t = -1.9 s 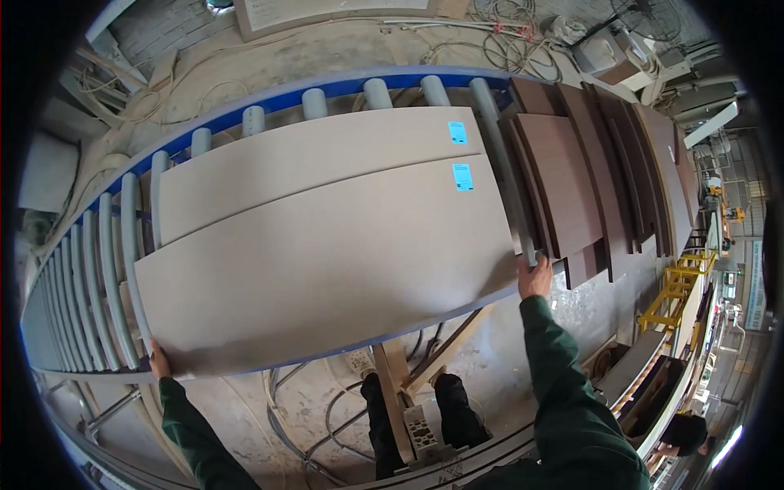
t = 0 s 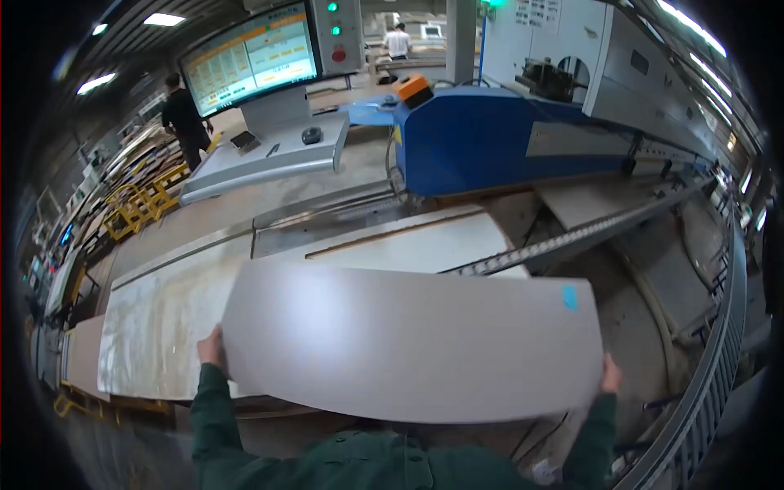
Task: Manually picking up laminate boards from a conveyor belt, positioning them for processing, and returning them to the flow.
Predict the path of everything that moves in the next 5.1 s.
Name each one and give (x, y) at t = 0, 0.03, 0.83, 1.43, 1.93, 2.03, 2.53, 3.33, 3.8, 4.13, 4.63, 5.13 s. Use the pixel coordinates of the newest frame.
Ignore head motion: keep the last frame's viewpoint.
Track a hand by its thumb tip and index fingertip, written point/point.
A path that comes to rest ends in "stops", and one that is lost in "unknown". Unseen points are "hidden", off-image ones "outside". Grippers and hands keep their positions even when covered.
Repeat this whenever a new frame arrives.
beige laminate board with blue sticker: (414, 343) (381, 342) (295, 276) (302, 283) (310, 285) (309, 283) (310, 284) (307, 264) (305, 254) (310, 248) (314, 244) (325, 238)
left hand: (218, 326)/(220, 335) (213, 327)/(216, 335) (184, 346)/(176, 350) (193, 375)/(173, 362) (188, 383)/(172, 365) (189, 379)/(171, 365) (188, 382)/(170, 364) (193, 365)/(176, 348) (195, 345)/(178, 327) (197, 327)/(183, 318) (199, 326)/(183, 315) (210, 322)/(192, 311)
right hand: (607, 356)/(601, 363) (598, 348)/(594, 354) (458, 262)/(468, 266) (385, 318)/(416, 311) (383, 320)/(417, 312) (383, 319)/(417, 312) (382, 318)/(417, 314) (383, 296)/(416, 294) (383, 281)/(415, 278) (377, 279)/(411, 279) (380, 275)/(413, 275) (396, 268)/(430, 268)

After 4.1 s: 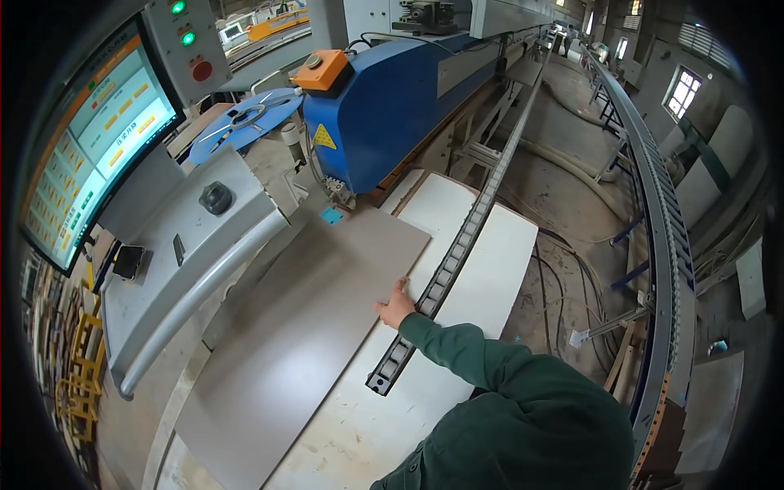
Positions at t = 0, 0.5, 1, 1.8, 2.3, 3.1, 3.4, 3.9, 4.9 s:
beige laminate board with blue sticker: (300, 333) (299, 326) (312, 312) (337, 291) (360, 261) (399, 209) (510, 140) stops
beige laminate board with blue sticker: hidden hidden hidden hidden hidden (685, 332) (685, 332) (688, 340) (666, 345)
left hand: outside outside (266, 481)/(239, 487) (287, 449)/(253, 451) (305, 433)/(268, 438) (399, 267)/(374, 256) (583, 199)/(580, 184) (682, 217)/(684, 209) (667, 283)/(666, 275)
right hand: (378, 305)/(407, 280) (377, 299)/(408, 274) (388, 281)/(418, 257) (429, 238)/(449, 219) (431, 219)/(449, 202) (623, 327)/(624, 324) (669, 353)/(669, 352) (669, 390)/(668, 392) (652, 407)/(646, 420)

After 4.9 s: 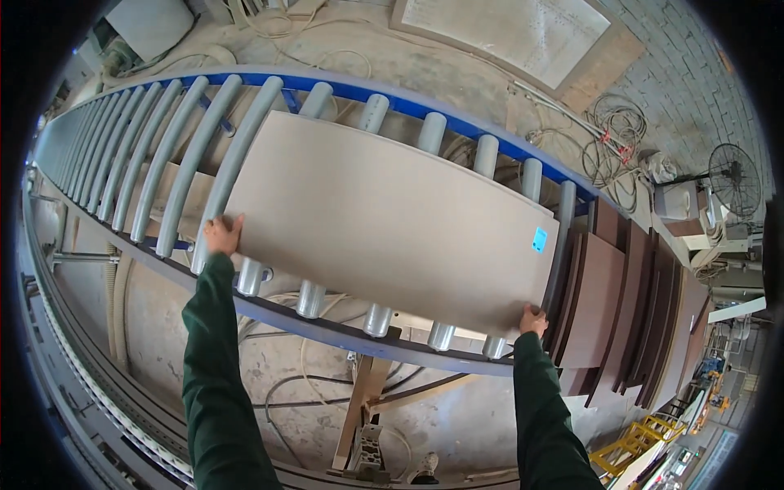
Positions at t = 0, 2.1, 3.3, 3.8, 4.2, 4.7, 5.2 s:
beige laminate board with blue sticker: (394, 218) outside outside outside outside outside outside
left hand: (240, 218)/(220, 218) outside outside outside outside outside outside
right hand: (526, 304)/(541, 311) outside unknown

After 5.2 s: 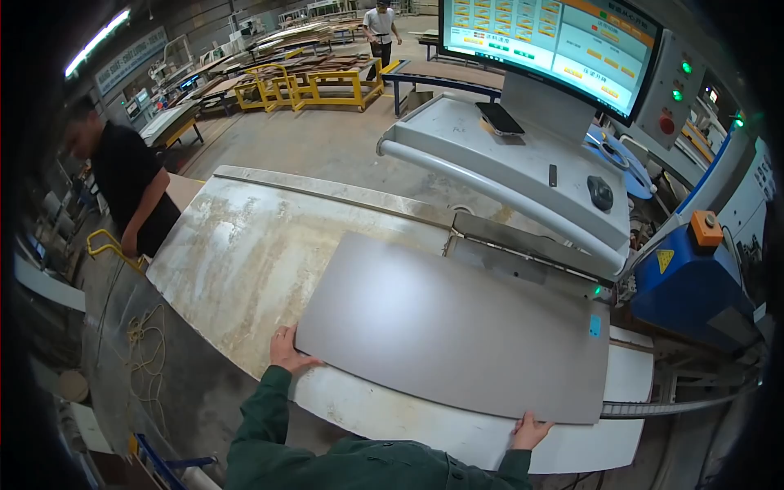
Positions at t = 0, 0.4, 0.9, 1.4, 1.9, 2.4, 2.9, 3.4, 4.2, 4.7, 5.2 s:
beige laminate board with blue sticker: (459, 331) (472, 301) (487, 307) (527, 319) (575, 338) (595, 339) (609, 340) (649, 397) hidden hidden hidden
left hand: (321, 363)/(299, 324) (334, 326)/(313, 292) (323, 323)/(307, 291) (353, 333)/(343, 303) (417, 356)/(405, 327) (461, 363)/(447, 334) (505, 367)/(490, 340) (592, 421)/(602, 401) unknown
right hand: (532, 413)/(557, 415) (536, 377)/(558, 379) (523, 378)/(547, 385) (561, 382)/(580, 394) (604, 386)/(618, 399) (617, 391)/(629, 397) outside outside unknown

